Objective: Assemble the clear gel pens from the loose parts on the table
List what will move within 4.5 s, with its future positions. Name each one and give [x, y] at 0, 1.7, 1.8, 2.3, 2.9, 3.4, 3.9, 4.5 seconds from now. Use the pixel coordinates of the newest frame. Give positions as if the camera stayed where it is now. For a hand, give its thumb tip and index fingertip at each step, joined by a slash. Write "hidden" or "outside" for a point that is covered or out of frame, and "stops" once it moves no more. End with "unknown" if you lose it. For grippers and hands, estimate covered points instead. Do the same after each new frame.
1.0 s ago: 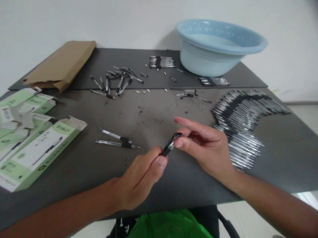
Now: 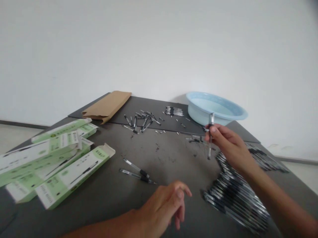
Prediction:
capped clear gel pen with black grip: [210, 136] [173, 115] [173, 115] [173, 115] [173, 115] hidden hidden hidden
clear pen cap with black clip: [183, 126] [183, 126] [183, 126] [183, 126] [174, 132] [170, 160] [177, 167] [174, 163]
right hand: [209, 129]/[203, 132] [174, 116]/[174, 114] [174, 116]/[175, 114] [182, 123]/[182, 123] [173, 135]/[174, 137] [176, 165]/[172, 163] [157, 122]/[160, 121] [157, 121]/[160, 120]

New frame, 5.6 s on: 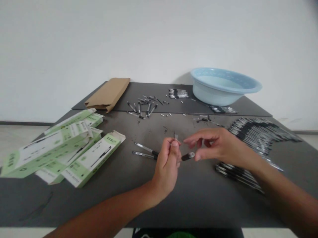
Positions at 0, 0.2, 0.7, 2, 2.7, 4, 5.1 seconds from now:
clear pen cap with black clip: [175, 138] [174, 136] [178, 138] [179, 140] [181, 143] [185, 143] [210, 144]
clear pen barrel with black grip: [185, 157] [182, 155] [186, 157] [188, 165] [191, 169] [192, 167] [190, 158]
thin black ink refill: hidden hidden [157, 102] [238, 126] [256, 145] [205, 165] [200, 152]
left hand: [175, 140]/[178, 148] [174, 139]/[178, 148] [171, 141]/[179, 148] [181, 144]/[184, 151] [185, 148]/[186, 153] [190, 148]/[190, 156] [188, 147]/[186, 167]
right hand: [186, 155]/[181, 143] [177, 118]/[175, 117] [158, 103]/[160, 101] [240, 135]/[225, 121] [270, 139]/[260, 148] [199, 150]/[190, 138] [213, 153]/[209, 144]

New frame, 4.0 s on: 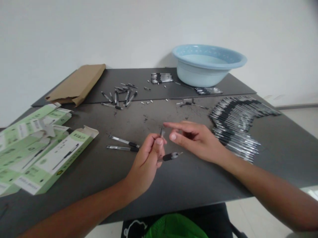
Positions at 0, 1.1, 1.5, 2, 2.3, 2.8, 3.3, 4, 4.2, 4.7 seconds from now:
clear pen cap with black clip: [162, 132] [188, 129] [188, 130] [196, 124] [193, 128] [191, 133] [176, 142] [176, 147] [179, 147] [181, 149]
clear pen barrel with black grip: [165, 157] [163, 148] [164, 139] [164, 142] [170, 145] [170, 145] [157, 140] [165, 143] [168, 143] [170, 145]
thin black ink refill: [179, 153] [175, 140] [173, 126] [176, 131] [174, 129] [170, 125] [166, 122] [177, 127] [181, 128] [184, 129]
left hand: [162, 137]/[166, 146] [158, 137]/[161, 157] [161, 141]/[162, 153] [162, 146]/[169, 148] [167, 147]/[173, 150] [168, 148]/[174, 152] [169, 146]/[164, 152] [174, 150]/[175, 159] [175, 150]/[177, 158] [175, 150]/[178, 158]
right hand: [171, 138]/[164, 125] [185, 139]/[182, 130] [190, 137]/[186, 126] [200, 129]/[190, 119] [197, 131]/[190, 123] [194, 137]/[185, 130] [185, 143]/[177, 138] [169, 102]/[169, 101] [166, 101]/[168, 100] [162, 100]/[164, 99]

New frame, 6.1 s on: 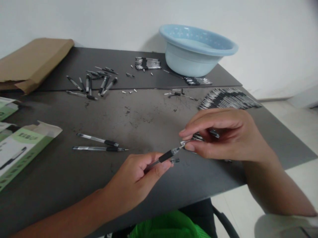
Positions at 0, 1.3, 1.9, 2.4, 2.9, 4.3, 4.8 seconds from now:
clear pen barrel with black grip: [163, 159] hidden [167, 156] [167, 155] [170, 158] [162, 155] [158, 152]
small silver pen tip cone: [183, 143] [178, 148] [178, 148] [180, 146] [180, 150] [177, 142] [170, 137]
right hand: [186, 147]/[180, 139] [184, 155]/[173, 145] [178, 149]/[181, 151] [184, 152]/[185, 151] [180, 156]/[186, 157] [174, 152]/[162, 144] [163, 152]/[153, 143]

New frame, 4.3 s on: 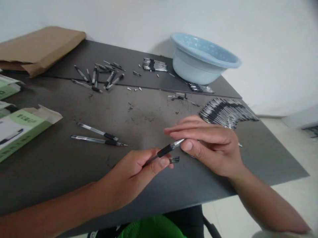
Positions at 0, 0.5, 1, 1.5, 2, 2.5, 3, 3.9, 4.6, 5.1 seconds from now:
small silver pen tip cone: [179, 141] [174, 135] [175, 134] [173, 134] [176, 133] [179, 136] [177, 136] [174, 135] [172, 134] [172, 134]
right hand: [178, 149]/[169, 138] [168, 147]/[160, 137] [163, 149]/[163, 142] [176, 144]/[154, 132] [164, 147]/[161, 139] [178, 142]/[173, 114] [173, 157]/[177, 148] [173, 143]/[165, 130] [166, 144]/[165, 136] [164, 145]/[161, 139]

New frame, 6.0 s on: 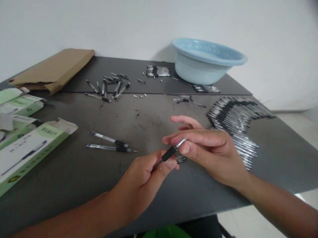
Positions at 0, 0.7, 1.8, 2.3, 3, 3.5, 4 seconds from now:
clear pen cap with black clip: [181, 159] [177, 147] [203, 130] [202, 131] [193, 137] [189, 141] [187, 142]
clear pen barrel with black grip: [165, 157] [153, 144] [168, 156] [170, 156] [172, 155] stops
small silver pen tip cone: [182, 141] [163, 123] [184, 144] [186, 143] [189, 142] stops
left hand: [174, 158]/[179, 167] [170, 152]/[169, 164] [164, 158]/[156, 186] [166, 158]/[159, 184] [167, 156]/[163, 184] [166, 158]/[166, 176] [165, 158]/[164, 175]
right hand: [175, 152]/[167, 141] [175, 160]/[170, 143] [200, 134]/[207, 121] [199, 136]/[210, 124] [192, 141]/[203, 132] [194, 139]/[201, 138] [192, 142]/[199, 144]

